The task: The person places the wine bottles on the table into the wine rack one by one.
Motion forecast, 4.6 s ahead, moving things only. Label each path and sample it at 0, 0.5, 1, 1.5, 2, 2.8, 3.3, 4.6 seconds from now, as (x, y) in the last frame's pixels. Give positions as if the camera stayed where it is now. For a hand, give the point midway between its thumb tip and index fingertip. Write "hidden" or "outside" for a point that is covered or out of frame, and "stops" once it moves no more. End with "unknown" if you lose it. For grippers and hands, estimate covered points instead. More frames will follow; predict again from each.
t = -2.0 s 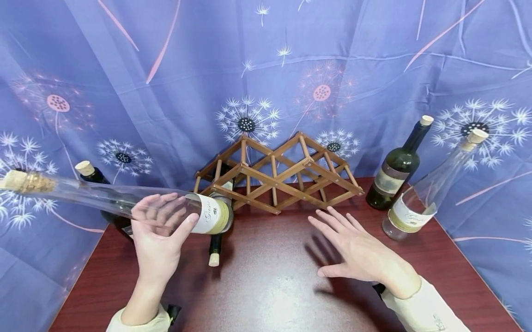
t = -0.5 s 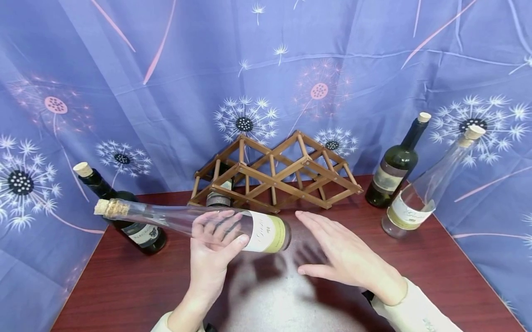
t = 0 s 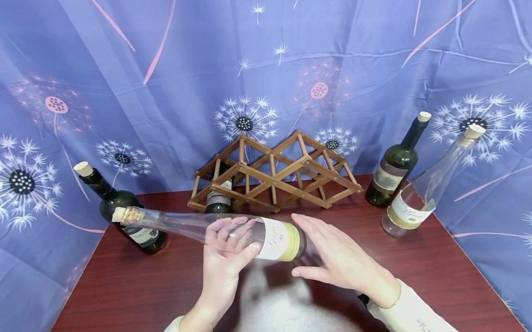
clear wine bottle with white and yellow label: (226, 231) (237, 236) (246, 237) (249, 236) (252, 233) (262, 224) (263, 226) (259, 241)
left hand: (247, 233) (255, 237) (265, 240) (268, 239) (270, 240) (269, 261) (241, 240) (245, 244)
right hand: (295, 244) (292, 247) (291, 247) (290, 246) (295, 241) (304, 230) (307, 230) (308, 233)

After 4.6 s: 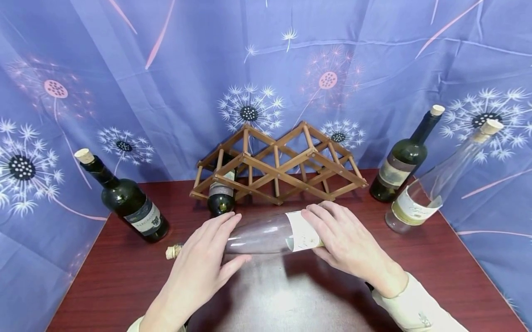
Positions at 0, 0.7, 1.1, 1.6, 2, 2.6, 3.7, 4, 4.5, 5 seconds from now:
clear wine bottle with white and yellow label: (263, 235) (264, 242) (262, 245) (259, 246) (251, 236) (241, 230) (229, 224) (225, 222) (220, 219) (218, 217)
left hand: (249, 237) (248, 250) (247, 255) (245, 256) (235, 249) (225, 244) (216, 240) (213, 239) (208, 236) (205, 234)

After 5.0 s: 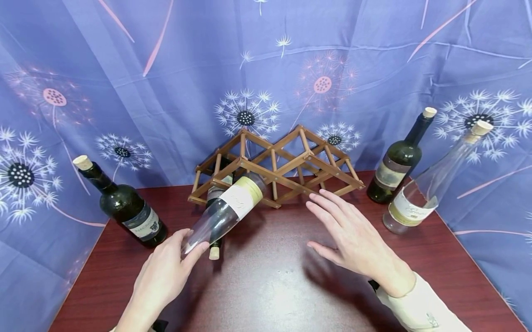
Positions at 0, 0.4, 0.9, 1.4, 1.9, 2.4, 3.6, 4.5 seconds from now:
clear wine bottle with white and yellow label: (216, 220) (215, 219) (215, 219) (217, 220) (220, 222) (225, 223) (236, 220) (242, 214)
left hand: (203, 238) (202, 237) (202, 237) (203, 236) (206, 240) (213, 243) (228, 244) (237, 236)

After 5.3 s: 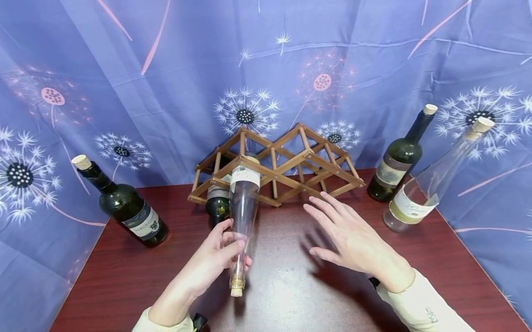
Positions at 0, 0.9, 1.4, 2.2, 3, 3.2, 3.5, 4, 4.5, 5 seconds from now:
clear wine bottle with white and yellow label: (244, 207) (244, 202) (244, 199) (244, 196) (245, 193) (244, 192) (244, 191) (244, 190) (244, 188) (244, 185)
left hand: (240, 230) (240, 222) (240, 219) (242, 220) (241, 217) (240, 215) (241, 214) (241, 211) (241, 208) (241, 205)

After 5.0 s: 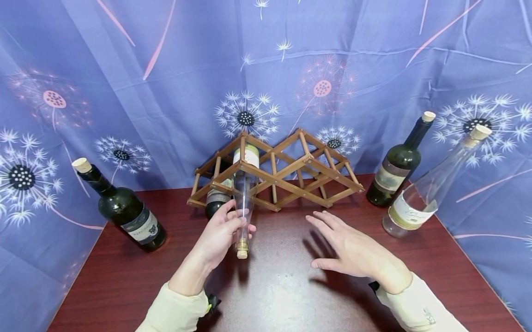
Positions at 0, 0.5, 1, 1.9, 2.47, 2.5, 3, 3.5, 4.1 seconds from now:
left hand: (241, 209) (242, 207) (242, 207) (226, 200) (193, 188) (192, 188) (179, 189) (152, 192) (123, 193)

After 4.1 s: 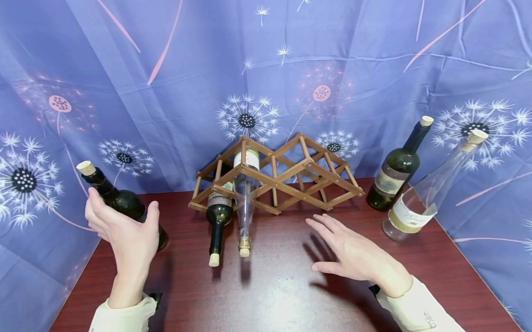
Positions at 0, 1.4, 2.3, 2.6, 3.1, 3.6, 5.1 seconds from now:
dark green wine bottle with cork: (128, 212) (128, 213) (134, 211) (134, 210) (135, 206) (139, 204) (166, 207)
left hand: (126, 195) (124, 202) (131, 200) (131, 200) (135, 198) (143, 196) (173, 198)

